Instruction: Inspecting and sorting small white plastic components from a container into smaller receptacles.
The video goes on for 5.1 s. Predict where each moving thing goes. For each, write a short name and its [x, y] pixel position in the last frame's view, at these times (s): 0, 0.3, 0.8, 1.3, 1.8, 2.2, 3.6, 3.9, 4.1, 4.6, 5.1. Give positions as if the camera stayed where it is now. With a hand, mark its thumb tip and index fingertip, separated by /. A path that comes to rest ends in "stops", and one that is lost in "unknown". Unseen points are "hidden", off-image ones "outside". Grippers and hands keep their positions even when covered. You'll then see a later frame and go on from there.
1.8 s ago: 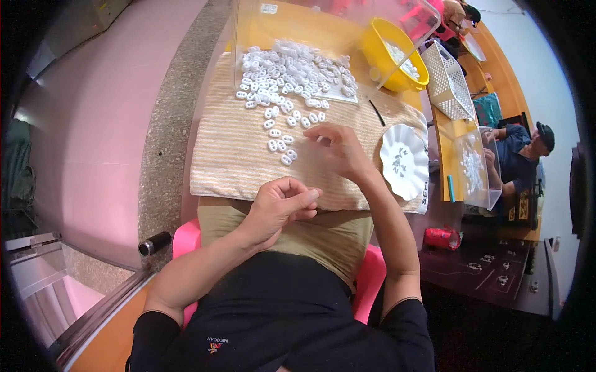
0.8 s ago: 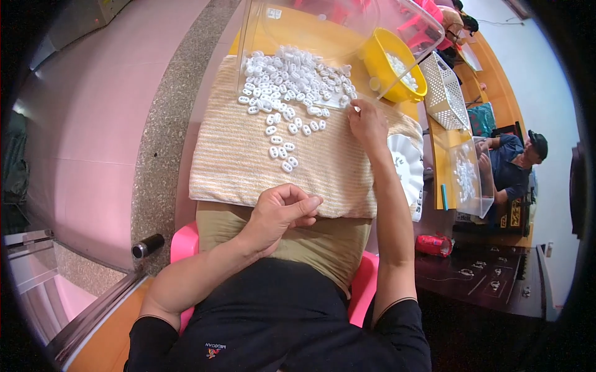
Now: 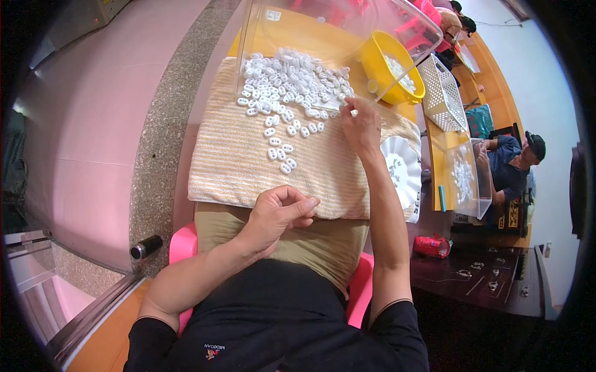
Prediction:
small white plastic insert: [354, 113] hidden hidden hidden [313, 202] [314, 205] [316, 211] stops
right hand: [345, 109]/[347, 103] [333, 119]/[337, 116] [332, 116]/[336, 118] [335, 145]/[333, 147] [321, 198]/[317, 202] [318, 202]/[315, 204] [402, 165]/[400, 161] [403, 168]/[403, 165] [402, 169]/[403, 166] [402, 170]/[405, 166] [325, 211]/[338, 206]

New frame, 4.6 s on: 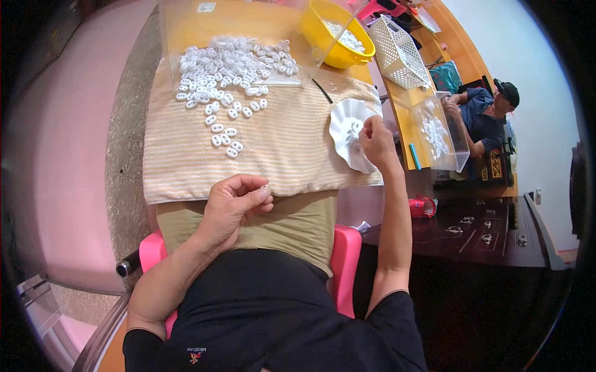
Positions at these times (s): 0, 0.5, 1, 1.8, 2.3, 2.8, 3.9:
right hand: [362, 132]/[365, 128] [277, 188]/[289, 180] [278, 187]/[281, 180] [277, 190]/[275, 188] [277, 184]/[274, 182] [276, 187]/[275, 186] [276, 187]/[275, 193]

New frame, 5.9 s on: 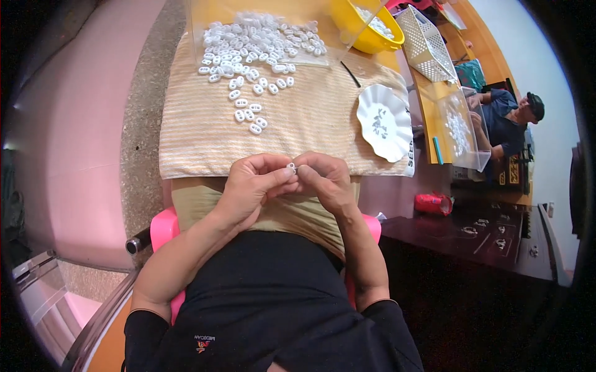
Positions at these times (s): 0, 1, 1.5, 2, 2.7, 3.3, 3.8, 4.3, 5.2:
small white plastic insert: [292, 168] [286, 158] [283, 157] [280, 155] [274, 150] [274, 151] [275, 153] [277, 155] [281, 154]
white oval two-hole plastic shell: [281, 84] [282, 82] [285, 97] [289, 106] [291, 133] [285, 141] [285, 144] stops
left hand: [288, 168]/[291, 163] [281, 161]/[283, 153] unknown
right hand: [299, 168]/[293, 168] [291, 86]/[290, 79] [293, 101]/[292, 95] [300, 115]/[294, 103] [297, 147]/[291, 130] [292, 156]/[285, 140] [292, 159]/[284, 142] [288, 164]/[279, 146] [290, 162]/[281, 147]

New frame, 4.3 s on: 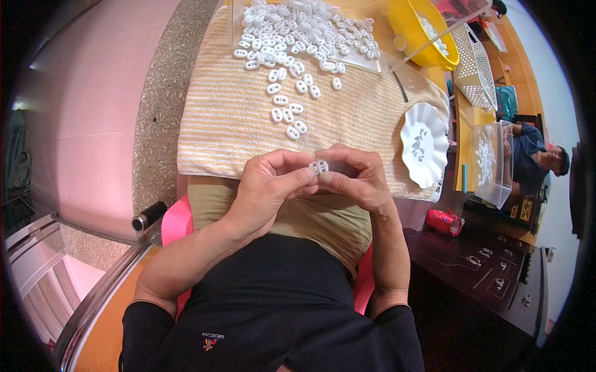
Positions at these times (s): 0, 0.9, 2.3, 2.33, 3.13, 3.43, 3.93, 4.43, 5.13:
white oval two-hole plastic shell: [322, 167] [327, 170] [330, 179] [332, 178] hidden hidden hidden hidden hidden
left hand: [310, 170]/[314, 162] [314, 171]/[315, 165] [318, 178]/[316, 174] [318, 178]/[317, 174] [326, 189]/[326, 184] [333, 192]/[333, 189] [327, 186]/[328, 181] [323, 183]/[322, 177] [323, 184]/[322, 176]
right hand: [324, 179]/[317, 158] [328, 182]/[320, 160] [326, 190]/[324, 176] [326, 190]/[325, 176] [457, 62]/[457, 56] outside/[380, 366] unknown

